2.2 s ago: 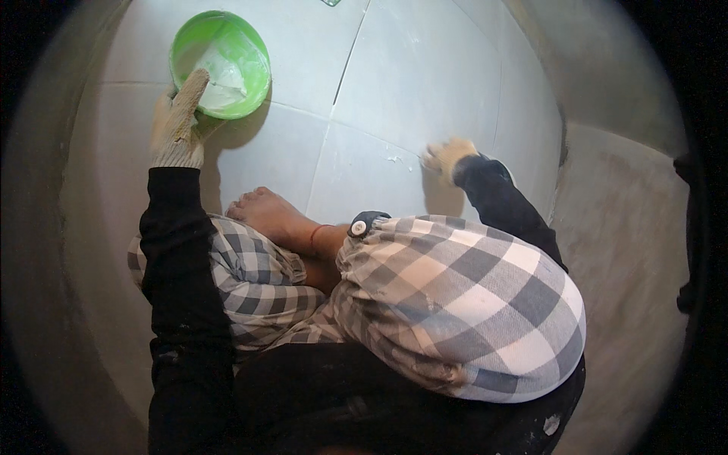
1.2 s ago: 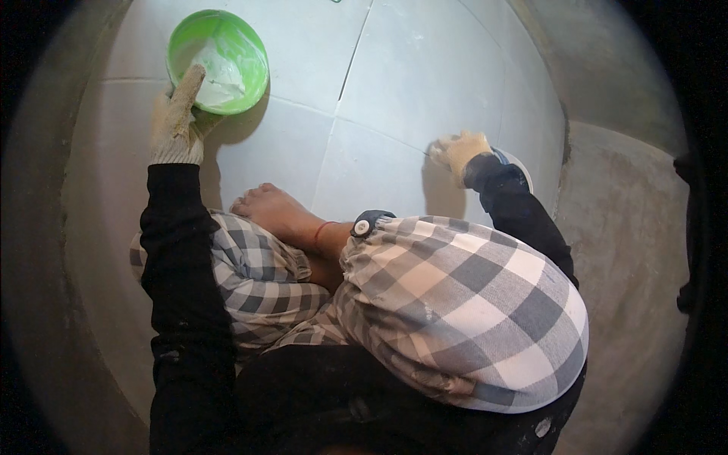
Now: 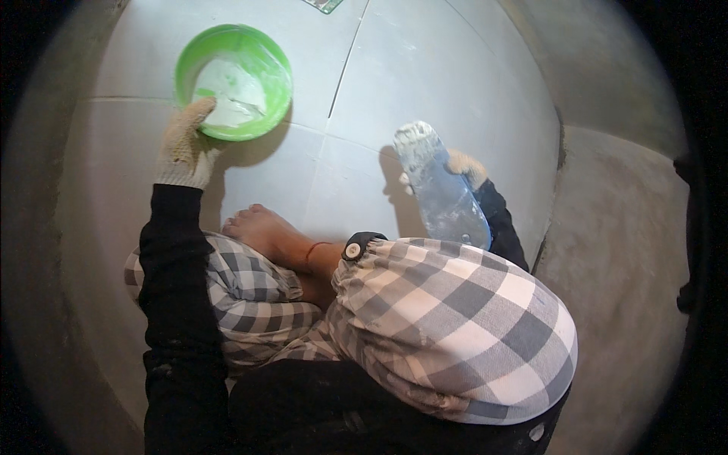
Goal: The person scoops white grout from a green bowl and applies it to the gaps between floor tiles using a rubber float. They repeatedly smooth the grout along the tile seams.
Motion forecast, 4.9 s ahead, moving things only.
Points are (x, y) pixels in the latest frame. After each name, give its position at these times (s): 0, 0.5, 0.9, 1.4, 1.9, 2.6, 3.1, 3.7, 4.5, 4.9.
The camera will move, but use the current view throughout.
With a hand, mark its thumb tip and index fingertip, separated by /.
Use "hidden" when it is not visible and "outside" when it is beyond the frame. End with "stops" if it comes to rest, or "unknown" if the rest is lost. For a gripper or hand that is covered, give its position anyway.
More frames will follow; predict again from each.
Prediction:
green plastic bowl: (234, 83) (265, 124) (266, 118) (271, 123) (276, 116) (292, 115) (302, 99) (196, 108) (185, 110) (202, 69)
blue and white flip-flop: (441, 191) (361, 189) (319, 150) (393, 183) (381, 173) (353, 113) (350, 170) (446, 204) (444, 210) (584, 226)
left hand: (205, 100)/(208, 92) (222, 99)/(234, 97) (222, 82)/(236, 106) (236, 74)/(252, 86) (252, 76)/(257, 95) (296, 83)/(279, 91) (310, 98)/(274, 82) (147, 101)/(164, 89) (127, 120)/(151, 99) (142, 81)/(180, 60)
right hand: (453, 165)/(406, 152) (372, 185)/(336, 159) (318, 174)/(293, 150) (376, 166)/(354, 154) (375, 161)/(361, 141) (347, 123)/(323, 101) (329, 166)/(307, 150) (439, 188)/(434, 169) (443, 216)/(440, 195) (576, 236)/(587, 210)

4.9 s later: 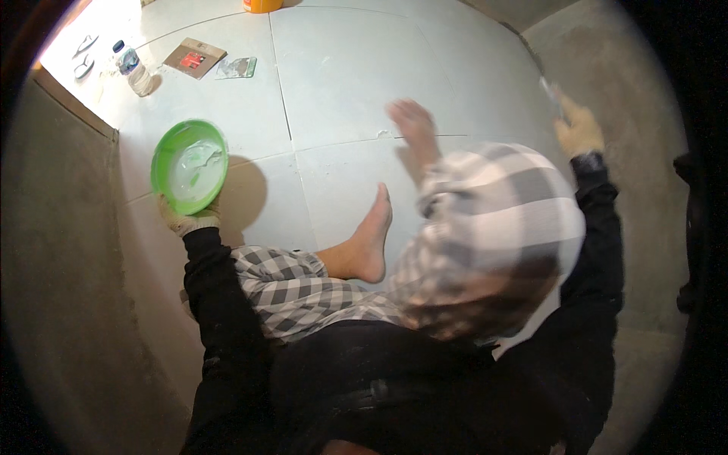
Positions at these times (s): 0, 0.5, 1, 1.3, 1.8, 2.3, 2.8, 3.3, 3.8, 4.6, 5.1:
green plastic bowl: (190, 167) (208, 167) (208, 161) (223, 158) (226, 158) (243, 154) (271, 155) (261, 148) (249, 152) (209, 149) (207, 148)
blue and white flip-flop: (556, 102) (482, 76) (442, 129) (430, 140) (439, 126) (478, 131) (453, 165) (472, 147) (461, 136) (470, 139) (478, 140)
left hand: (158, 191)/(175, 168) (170, 189)/(181, 170) (174, 180)/(187, 163) (188, 176)/(201, 164) (190, 176)/(202, 162) (204, 172)/(214, 161) (224, 177)/(251, 155) (224, 175)/(240, 154) (218, 173)/(239, 153) (183, 183)/(197, 155) (186, 178)/(196, 154)
right hand: (556, 118)/(548, 86) (447, 118)/(432, 113) (405, 149)/(404, 147) (424, 143)/(415, 141) (395, 148)/(392, 145) (446, 146)/(437, 146) (440, 152)/(427, 141) (433, 158)/(432, 159) (431, 151)/(421, 148) (436, 151)/(431, 146) (435, 157)/(435, 154)

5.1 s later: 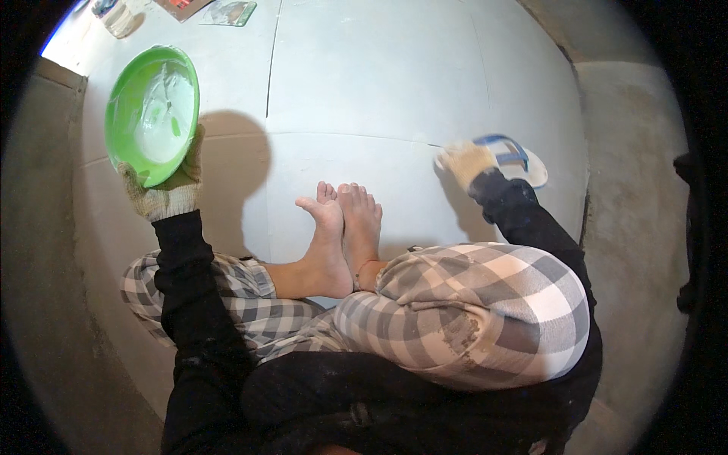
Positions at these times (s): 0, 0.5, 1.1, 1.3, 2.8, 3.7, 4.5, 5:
green plastic bowl: (152, 116) (171, 112) (207, 113) (224, 120) (292, 141) (190, 125) (252, 117) (304, 127)
blue and white flip-flop: (498, 160) (504, 160) (478, 143) (453, 156) (379, 163) (445, 190) (491, 156) (418, 112)
left hand: (117, 163)/(144, 119) (138, 149)/(164, 119) (163, 142)/(190, 120) (178, 143)/(203, 120) (241, 108)/(256, 119) (142, 143)/(176, 119) (197, 121)/(220, 107) (297, 137)/(284, 122)
right hand: (441, 163)/(442, 159) (461, 162)/(462, 159) (444, 155)/(427, 146) (456, 175)/(442, 158) (385, 187)/(348, 165) (435, 199)/(444, 159) (469, 164)/(452, 144) (393, 136)/(374, 104)

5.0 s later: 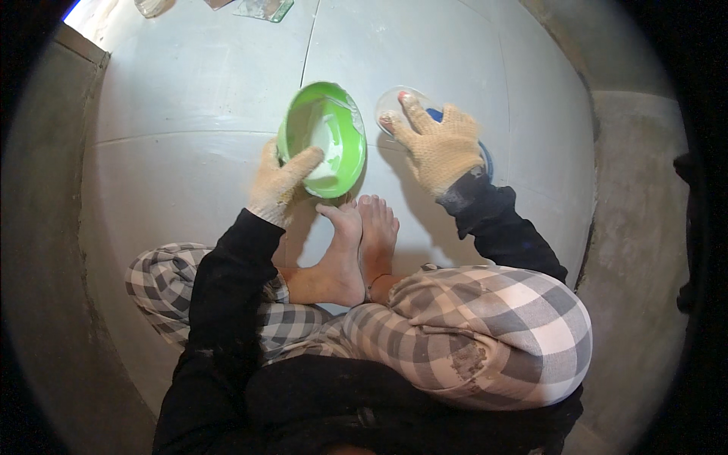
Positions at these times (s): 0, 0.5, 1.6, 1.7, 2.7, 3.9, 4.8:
green plastic bowl: (323, 139) (341, 142) (272, 122) (274, 123) (279, 144) (283, 142) (291, 144)
blue and white flip-flop: (435, 127) (409, 135) (465, 206) (464, 206) (507, 199) (506, 206) (517, 210)
left hand: (316, 148)/(304, 133) (369, 173)/(325, 140) (221, 148)/(245, 129) (220, 148)/(243, 130) (215, 153)/(251, 132) (221, 151)/(254, 132) (237, 149)/(263, 135)
right hand: (410, 151)/(392, 118) (386, 153)/(370, 121) (460, 197)/(459, 166) (461, 198)/(459, 166) (492, 188)/(483, 166) (497, 186)/(490, 166) (504, 190)/(500, 160)

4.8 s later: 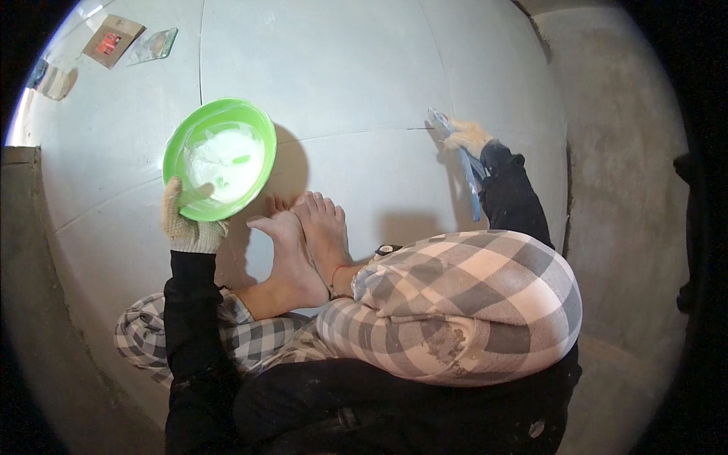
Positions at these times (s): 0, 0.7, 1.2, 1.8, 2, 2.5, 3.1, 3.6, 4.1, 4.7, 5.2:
green plastic bowl: (220, 159) (184, 157) (237, 155) (236, 157) (235, 146) (240, 152) (215, 152) (222, 144) (142, 162) (68, 159) (301, 172)
blue and white flip-flop: (464, 163) (465, 135) (422, 171) (401, 160) (394, 157) (369, 168) (271, 142) (287, 169) (424, 180) (452, 137) (465, 153)
left hand: (167, 181)/(190, 158) (136, 187)/(154, 163) (189, 173)/(212, 152) (201, 161)/(208, 146) (212, 158)/(211, 148) (231, 159)/(218, 154) (235, 166)/(183, 130) (236, 161)/(183, 127) (120, 195)/(129, 175) (44, 229)/(69, 166) (282, 196)/(283, 182)
right hand: (446, 146)/(435, 118) (424, 141)/(415, 130) (417, 139)/(384, 138) (383, 181)/(343, 178) (391, 167)/(357, 133) (363, 158)/(356, 129) (273, 156)/(254, 137) (270, 182)/(246, 163) (405, 160)/(402, 134) (448, 123)/(436, 110) (452, 141)/(437, 123)

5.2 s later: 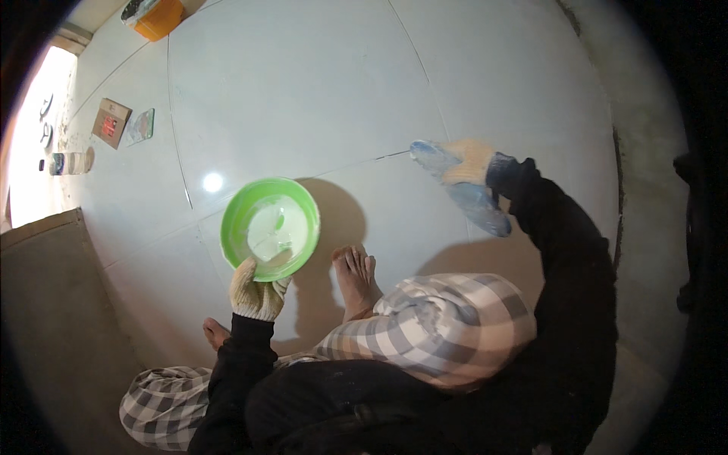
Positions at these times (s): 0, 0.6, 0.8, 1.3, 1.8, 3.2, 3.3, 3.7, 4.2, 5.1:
green plastic bowl: (270, 229) (281, 232) (288, 230) (303, 237) (312, 228) (291, 225) (290, 224) (295, 224) stops
blue and white flip-flop: (463, 189) (428, 174) (463, 142) (470, 133) (363, 215) (443, 189) (430, 172) (462, 158) (470, 143) (441, 133)
left hand: (245, 258)/(259, 235) (267, 256)/(272, 240) (276, 252)/(275, 231) (267, 237)/(283, 227) (269, 230)/(294, 226) (246, 242)/(266, 234) (243, 243)/(264, 235) (246, 242)/(267, 233) stops
right hand: (444, 177)/(432, 152) (414, 176)/(399, 164) (417, 160)/(410, 150) (421, 148)/(417, 144) (374, 211)/(344, 209) (430, 171)/(425, 147) (421, 168)/(412, 141) (414, 167)/(411, 158) (432, 153)/(423, 146) (394, 161)/(389, 154)

